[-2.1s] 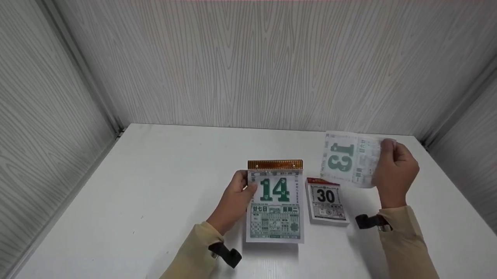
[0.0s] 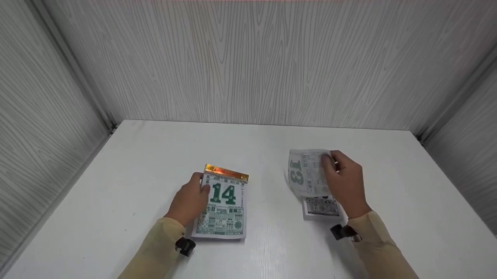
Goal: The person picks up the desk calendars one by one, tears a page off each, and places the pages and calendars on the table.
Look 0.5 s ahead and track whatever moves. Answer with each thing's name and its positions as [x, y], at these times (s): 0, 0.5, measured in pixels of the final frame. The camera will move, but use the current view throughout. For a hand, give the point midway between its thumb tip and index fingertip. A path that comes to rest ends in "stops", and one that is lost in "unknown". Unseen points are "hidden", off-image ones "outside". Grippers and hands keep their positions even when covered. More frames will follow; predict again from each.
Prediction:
left hand: [204, 176] [199, 186]

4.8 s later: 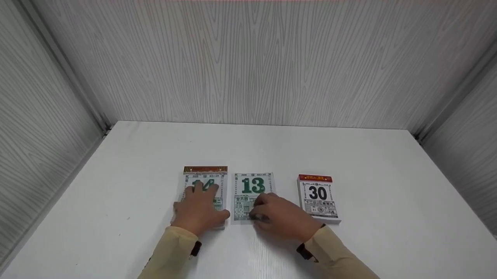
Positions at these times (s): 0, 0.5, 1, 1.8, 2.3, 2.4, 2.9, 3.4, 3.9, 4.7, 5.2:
small red-topped tear-off calendar: [318, 198] [318, 198] [318, 198] [318, 198] [317, 199] [317, 199] [314, 197] [312, 194] [309, 186] [306, 184] [297, 187]
left hand: [219, 194] [219, 194] [219, 194] [254, 184] [256, 186] [256, 187] [255, 187] [254, 188] [255, 189] [256, 184] [258, 182]
right hand: [249, 215] [298, 179] [330, 176] [322, 173] [322, 180] [323, 180] [319, 173] [316, 167] [316, 159] [314, 159] [306, 161]

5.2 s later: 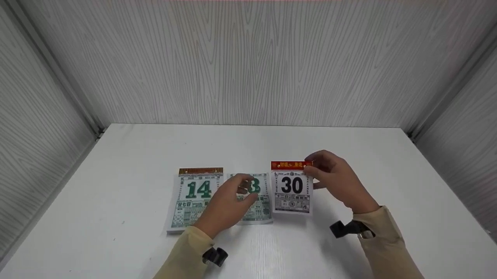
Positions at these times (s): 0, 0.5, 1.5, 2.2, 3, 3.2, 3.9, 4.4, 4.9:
small red-topped tear-off calendar: [292, 188] [282, 192] [275, 194] [273, 199] [269, 195] stops
left hand: [254, 183] [257, 182] [263, 185] [261, 185] [256, 180] [254, 174] [250, 173] stops
right hand: [301, 161] [293, 167] [288, 169] [285, 171] [279, 176] [280, 174] [281, 175] [258, 205] [259, 213]

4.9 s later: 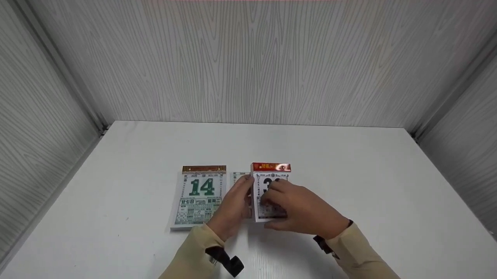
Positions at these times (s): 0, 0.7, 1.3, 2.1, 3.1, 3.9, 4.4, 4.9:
black-print calendar page numbered 30: hidden hidden [267, 192] [276, 184] [273, 177] [283, 168] [281, 169] [275, 181]
right hand: [262, 211] [260, 214] [261, 208] [279, 170] [272, 178] [284, 162] [282, 165] [279, 174]

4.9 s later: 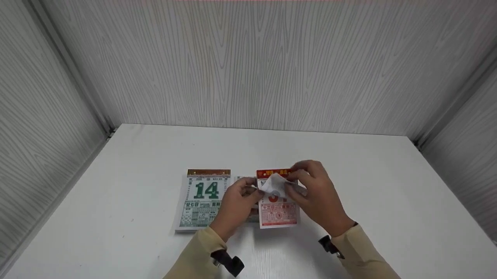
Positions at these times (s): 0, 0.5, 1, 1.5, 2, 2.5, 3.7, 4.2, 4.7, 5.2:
black-print calendar page numbered 30: [280, 185] [279, 187] [274, 200] [273, 192] [277, 189] [275, 184] [282, 174] stops
right hand: [284, 178] [281, 179] [269, 208] [273, 197] [271, 185] [274, 184] [283, 155] [284, 158] [285, 154] [282, 159]

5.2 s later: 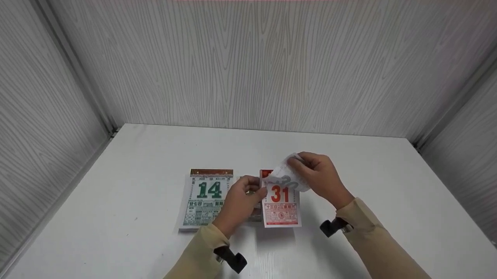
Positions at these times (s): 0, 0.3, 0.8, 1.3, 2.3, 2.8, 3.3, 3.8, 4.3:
black-print calendar page numbered 30: [287, 175] [288, 173] [290, 174] [290, 174] [290, 173] [292, 171] [295, 170] [300, 167] [306, 164]
right hand: [285, 159] [287, 157] [287, 156] [288, 156] [289, 154] [292, 152] [297, 150] [302, 147] [310, 145]

